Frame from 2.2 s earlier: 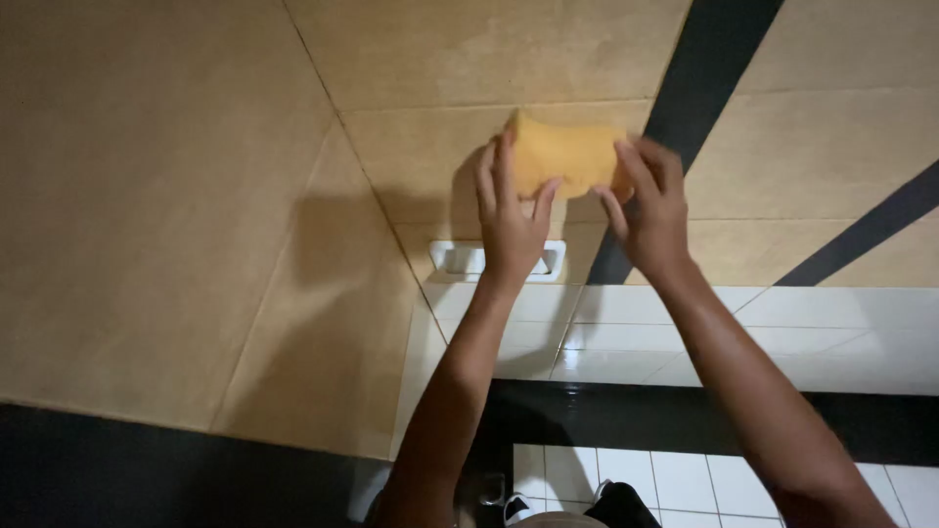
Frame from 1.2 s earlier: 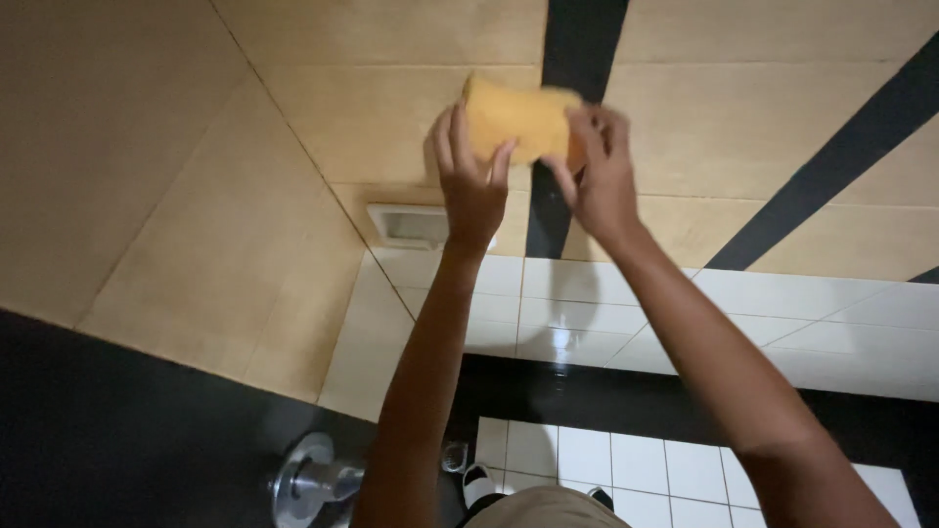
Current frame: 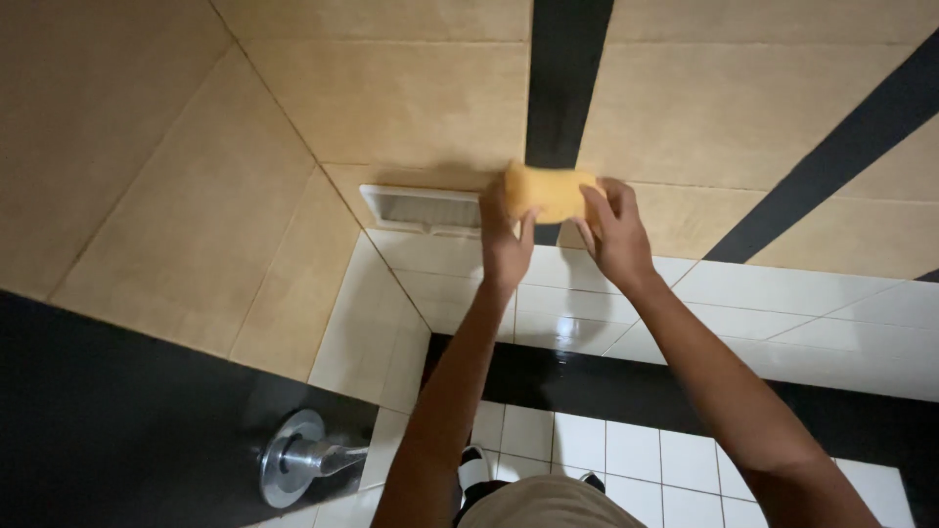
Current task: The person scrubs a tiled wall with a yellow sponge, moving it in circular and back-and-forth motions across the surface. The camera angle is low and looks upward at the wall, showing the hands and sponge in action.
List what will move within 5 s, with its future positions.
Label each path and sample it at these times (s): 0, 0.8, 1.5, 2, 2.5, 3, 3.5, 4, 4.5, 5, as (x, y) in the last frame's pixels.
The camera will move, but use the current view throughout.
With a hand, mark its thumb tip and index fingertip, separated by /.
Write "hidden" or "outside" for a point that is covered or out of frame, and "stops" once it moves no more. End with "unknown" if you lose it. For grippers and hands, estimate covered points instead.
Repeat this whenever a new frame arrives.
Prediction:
yellow sponge: (553, 195) (578, 200) (626, 167) (588, 243) (610, 130) (586, 54) (543, 44) outside outside outside
left hand: (540, 200)/(502, 174) (560, 209)/(536, 175) (601, 183)/(581, 150) (574, 253)/(551, 231) (582, 147)/(548, 107) (562, 96)/(545, 22) (524, 89)/(493, 18) (455, 3)/outside outside (403, 47)/outside
right hand: (576, 218)/(583, 185) (595, 226)/(609, 196) (640, 194)/(670, 164) (610, 261)/(616, 239) (634, 155)/(653, 120) (594, 101)/(639, 35) (561, 86)/(602, 18) (482, 2)/outside outside (427, 32)/outside

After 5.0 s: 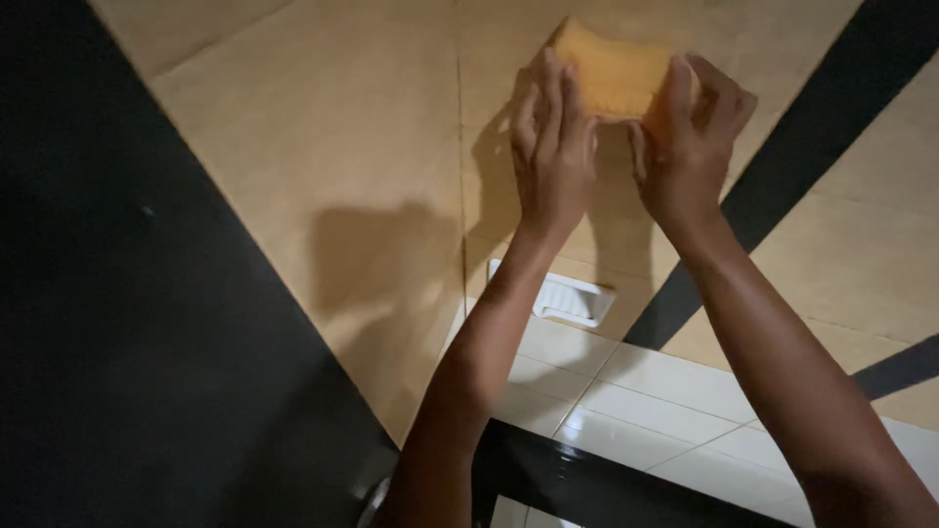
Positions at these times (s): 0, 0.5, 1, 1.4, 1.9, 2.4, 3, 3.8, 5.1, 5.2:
yellow sponge: (621, 78) (565, 36) (539, 181) (556, 61) (578, 169) (728, 25) (792, 24) (707, 202) (642, 292) (638, 299)
left hand: (589, 120)/(574, 68) (533, 53)/outside (527, 205)/(506, 171) (544, 94)/(507, 33) (558, 195)/(546, 152) (681, 65)/outside (733, 62)/outside (680, 236)/(679, 189) (617, 301)/(595, 274) (618, 307)/(596, 281)
right hand: (635, 112)/(668, 61) (580, 59)/outside (559, 218)/(573, 178) (582, 87)/(591, 26) (609, 210)/(621, 159) (746, 66)/outside (817, 60)/outside (712, 234)/(721, 205) (662, 306)/(690, 296) (655, 314)/(684, 303)

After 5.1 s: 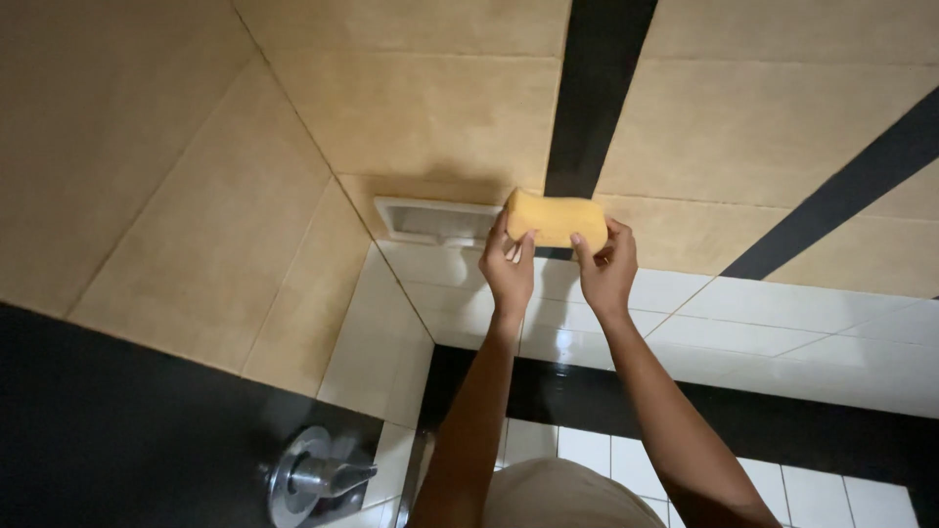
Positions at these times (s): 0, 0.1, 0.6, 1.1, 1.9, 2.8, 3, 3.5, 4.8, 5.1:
yellow sponge: (556, 221) (555, 229) (579, 184) (578, 236) (633, 214) (703, 209) (699, 225) (723, 256) (860, 229) (825, 250)
left hand: (532, 234)/(506, 209) (535, 240)/(509, 216) (559, 181)/(527, 162) (557, 239)/(534, 224) (604, 219)/(578, 209) (669, 211)/(645, 196) (669, 227)/(644, 215) (695, 257)/(673, 242) (847, 238)/(803, 214) (812, 256)/(773, 236)
right hand: (577, 234)/(605, 219) (574, 243)/(603, 228) (614, 180)/(642, 175) (603, 237)/(625, 232) (666, 214)/(690, 210) (738, 212)/(759, 211) (734, 226)/(755, 223) (757, 256)/(770, 257) (900, 228)/(922, 230) (858, 250)/(879, 250)

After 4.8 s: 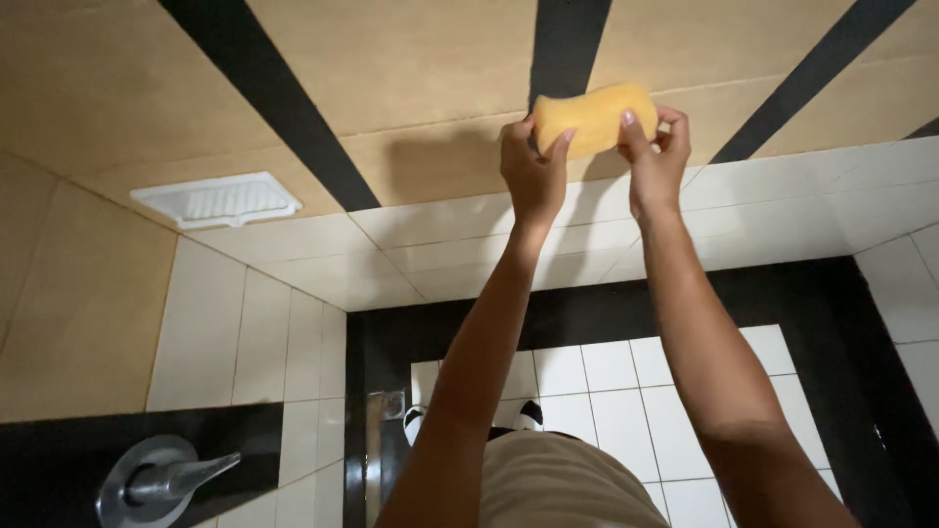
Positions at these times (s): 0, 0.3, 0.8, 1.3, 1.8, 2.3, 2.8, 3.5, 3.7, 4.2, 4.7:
yellow sponge: (594, 120) (582, 148) (574, 163) (575, 168) (577, 168) (621, 141) (638, 145) (684, 125) (665, 155) (757, 97) (750, 139)
left hand: (579, 133)/(538, 118) (564, 158)/(530, 144) (559, 172)/(536, 162) (554, 179)/(530, 174) (560, 179)/(535, 174) (602, 148)/(574, 142) (625, 155)/(592, 149) (662, 137)/(639, 131) (644, 167)/(620, 166) (732, 111)/(702, 104) (736, 146)/(706, 142)
right hand: (630, 111)/(652, 109) (612, 140)/(633, 135) (604, 159)/(622, 154) (606, 163)/(624, 159) (607, 166)/(624, 162) (652, 137)/(670, 133) (669, 141)/(687, 135) (716, 120)/(731, 117) (692, 150)/(711, 149) (793, 93)/(811, 91) (776, 134)/(799, 139)

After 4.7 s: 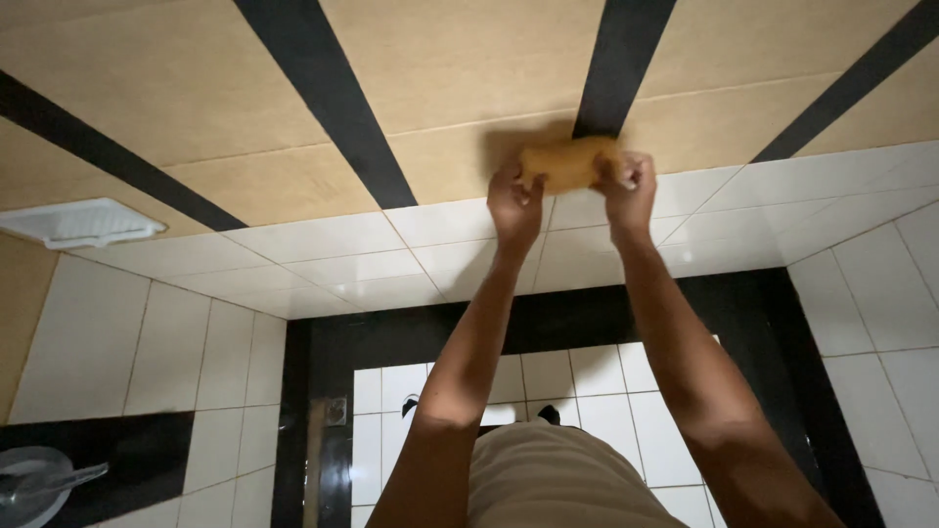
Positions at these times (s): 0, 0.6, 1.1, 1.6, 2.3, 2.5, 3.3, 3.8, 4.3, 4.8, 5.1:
yellow sponge: (571, 163) (611, 155) (598, 133) (559, 159) (554, 170) (577, 156) (661, 153) (671, 135) (678, 143) (714, 155) (763, 123)
left hand: (549, 171)/(525, 167) (585, 165)/(562, 161) (566, 143)/(544, 130) (527, 172)/(510, 166) (526, 177)/(507, 166) (547, 164)/(527, 158) (641, 163)/(621, 157) (646, 146)/(625, 141) (666, 152)/(645, 134) (682, 166)/(665, 147) (739, 136)/(707, 116)
right hand: (601, 158)/(622, 163) (640, 150)/(658, 153) (632, 131)/(648, 134) (597, 156)/(609, 157) (591, 168)/(602, 174) (621, 150)/(631, 161) (690, 147)/(702, 159) (704, 126)/(722, 135) (705, 132)/(720, 143) (749, 151)/(771, 139) (800, 120)/(807, 116)

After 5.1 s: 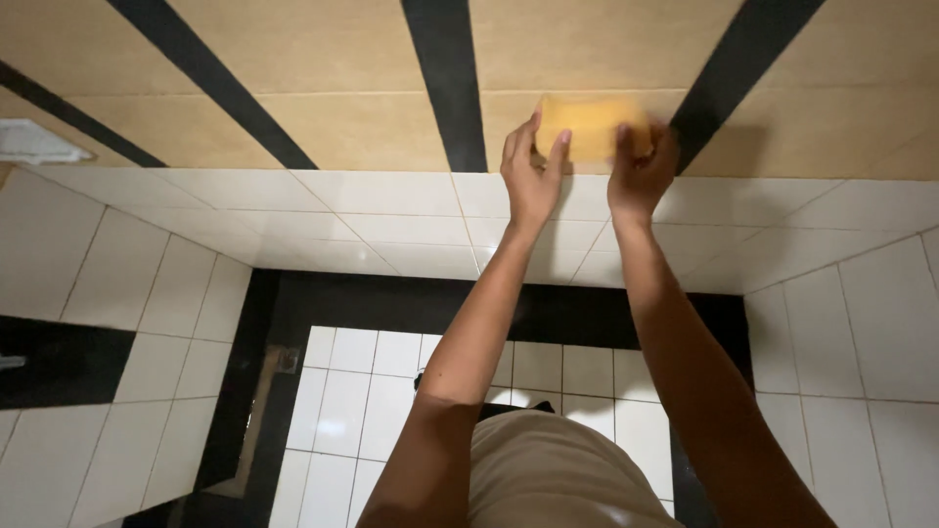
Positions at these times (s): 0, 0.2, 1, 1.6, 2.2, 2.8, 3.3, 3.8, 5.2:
yellow sponge: (593, 128) (610, 111) (629, 115) (632, 107) (631, 123) (635, 145) (665, 143) (707, 128) (757, 166)
left hand: (569, 137)/(542, 113) (580, 120)/(555, 92) (595, 123)/(576, 103) (589, 116)/(580, 89) (592, 130)/(581, 100) (608, 151)/(592, 134) (636, 149)/(619, 131) (677, 131)/(657, 112) (730, 171)/(713, 164)
right hand: (622, 129)/(638, 127) (642, 115)/(661, 107) (665, 115)/(681, 114) (661, 110)/(677, 111) (666, 124)/(683, 128) (666, 144)/(685, 151) (692, 143)/(719, 142) (747, 121)/(759, 131) (786, 165)/(805, 168)

